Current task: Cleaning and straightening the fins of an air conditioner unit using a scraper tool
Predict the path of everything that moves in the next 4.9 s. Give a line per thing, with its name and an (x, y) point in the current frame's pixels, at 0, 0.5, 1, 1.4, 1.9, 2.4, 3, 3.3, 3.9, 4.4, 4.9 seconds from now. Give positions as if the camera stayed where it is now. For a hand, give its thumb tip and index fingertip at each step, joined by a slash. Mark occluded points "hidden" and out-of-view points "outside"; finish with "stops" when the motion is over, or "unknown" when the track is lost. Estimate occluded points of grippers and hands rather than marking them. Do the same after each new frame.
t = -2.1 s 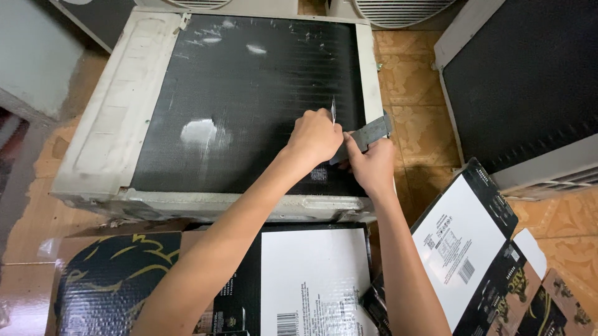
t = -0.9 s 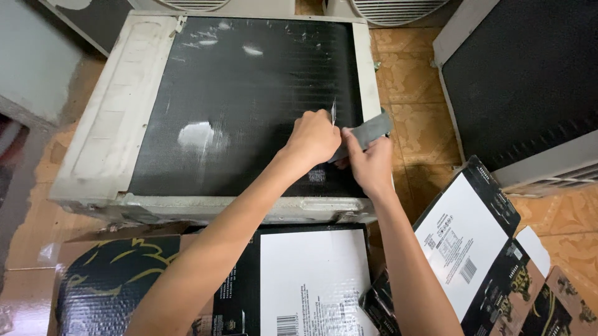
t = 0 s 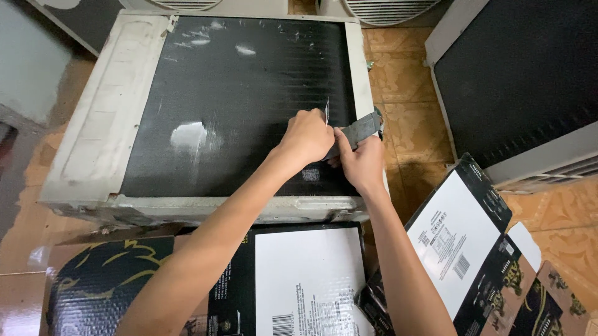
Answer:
flat grey metal scraper: (354, 134) (380, 136) (376, 135) (364, 135) (357, 138) (354, 137) (354, 136) (360, 138) (355, 136) (360, 135) (377, 134)
thin shiny metal blade: (327, 117) (323, 115) (322, 117) (321, 118) (325, 121) (326, 119) (326, 120) (326, 121) (324, 119) (328, 120) (315, 116)
left hand: (321, 127)/(323, 134) (318, 121)/(318, 124) (319, 126)/(318, 129) (318, 127)/(317, 129) (320, 126)/(318, 127) (321, 127)/(320, 129) (321, 126)/(321, 130) (320, 126)/(320, 131) (315, 123)/(319, 132) (320, 127)/(322, 136) (313, 117)/(315, 129)
right hand: (335, 133)/(332, 148) (366, 124)/(362, 149) (363, 121)/(360, 144) (348, 130)/(348, 145) (341, 135)/(342, 145) (337, 135)/(346, 157) (338, 136)/(342, 159) (344, 132)/(350, 159) (343, 135)/(346, 157) (343, 129)/(339, 146) (366, 123)/(358, 143)

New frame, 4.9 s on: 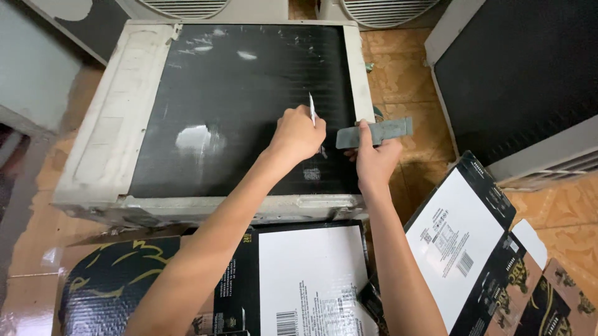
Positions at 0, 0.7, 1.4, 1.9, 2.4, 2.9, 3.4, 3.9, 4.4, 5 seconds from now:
flat grey metal scraper: (375, 133) (355, 137) (352, 139) (350, 140) (356, 136) (355, 139) (354, 136) (379, 133) stops
thin shiny metal blade: (314, 116) (320, 121) (323, 120) (323, 121) (322, 118) (323, 120) (328, 120) (328, 118) (320, 119) (321, 120)
left hand: (312, 117)/(314, 129) (317, 127)/(318, 131) (318, 129)/(320, 133) (318, 127)/(318, 131) (317, 125)/(318, 128) (318, 127)/(318, 130) (322, 129)/(324, 134) (323, 128)/(323, 132) (317, 125)/(318, 131) (316, 126)/(317, 134)
right hand: (364, 122)/(357, 142) (340, 132)/(354, 160) (335, 133)/(352, 160) (337, 133)/(350, 161) (343, 130)/(353, 157) (339, 135)/(351, 162) (333, 132)/(339, 158) (371, 117)/(367, 138) (370, 119)/(364, 134) (365, 119)/(365, 138)

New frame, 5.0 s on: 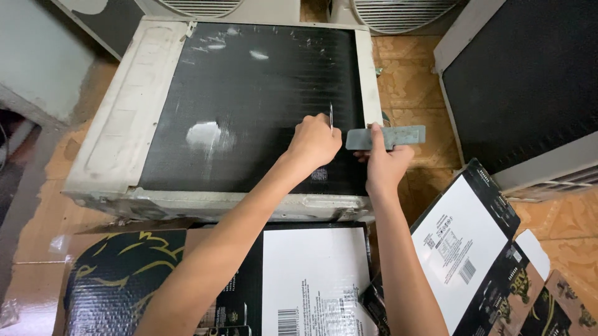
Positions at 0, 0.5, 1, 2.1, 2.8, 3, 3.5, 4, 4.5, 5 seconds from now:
flat grey metal scraper: (386, 137) (366, 142) (366, 143) (363, 142) (364, 143) (364, 143) (371, 143) (364, 143) stops
right hand: (376, 122)/(375, 140) (349, 137)/(354, 148) (347, 134)/(355, 154) (346, 135)/(353, 151) (347, 140)/(352, 153) (348, 138)/(351, 149) (355, 138)/(355, 139) (351, 140)/(351, 139) (351, 139)/(352, 138) (350, 138)/(346, 139)

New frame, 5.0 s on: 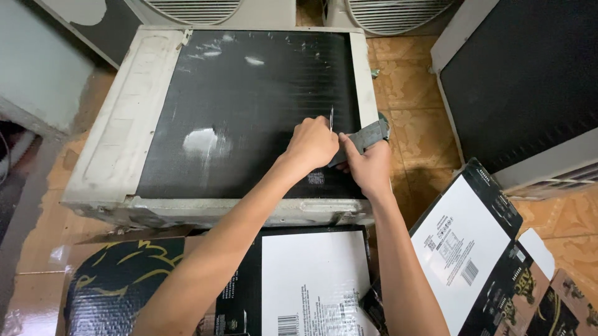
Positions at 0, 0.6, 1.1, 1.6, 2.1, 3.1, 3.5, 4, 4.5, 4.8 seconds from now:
flat grey metal scraper: (359, 142) (377, 143) (378, 140) (377, 140) (360, 145) (357, 144) (358, 142) (359, 142) (380, 141) (383, 140)
right hand: (344, 139)/(340, 141) (365, 131)/(362, 138) (369, 130)/(367, 137) (362, 127)/(360, 137) (345, 142)/(347, 144) (341, 140)/(344, 141) (339, 140)/(343, 144) (342, 137)/(340, 138) (369, 126)/(366, 139) (373, 126)/(370, 136)

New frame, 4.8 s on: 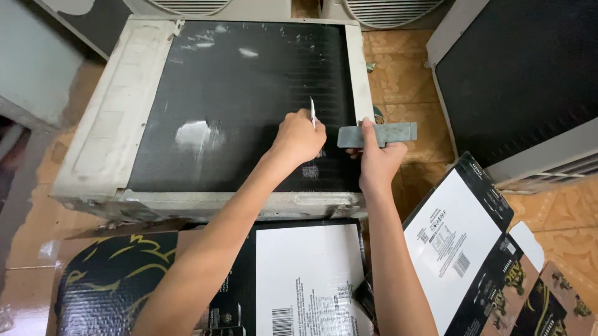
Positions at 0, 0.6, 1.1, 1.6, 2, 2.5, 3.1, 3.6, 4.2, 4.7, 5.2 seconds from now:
flat grey metal scraper: (377, 134) (360, 137) (354, 138) (355, 135) (356, 136) (354, 136) (372, 137) (368, 135) (358, 137) stops
thin shiny metal blade: (314, 118) (321, 120) stops
right hand: (367, 120)/(364, 130) (342, 129)/(345, 134) (340, 136)/(340, 136) (339, 134)/(340, 135) (339, 132)/(342, 134) (338, 134)/(337, 134) (360, 125)/(358, 134) (356, 123)/(354, 130) (340, 134)/(342, 133) (335, 133)/(340, 136) (334, 128)/(343, 143)

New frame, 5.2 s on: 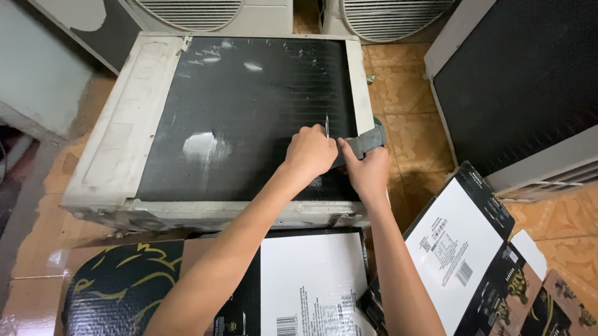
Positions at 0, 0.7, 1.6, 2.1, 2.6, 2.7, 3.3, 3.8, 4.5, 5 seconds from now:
flat grey metal scraper: (357, 147) (357, 146) (368, 148) (369, 147) (360, 147) stops
right hand: (337, 140)/(347, 155) (337, 140)/(348, 157) (356, 139)/(352, 152) (356, 142)/(355, 144) (340, 140)/(349, 158) (339, 142)/(348, 160) (337, 145)/(345, 157) (339, 143)/(349, 163) (341, 146)/(345, 141) (343, 147)/(342, 143)

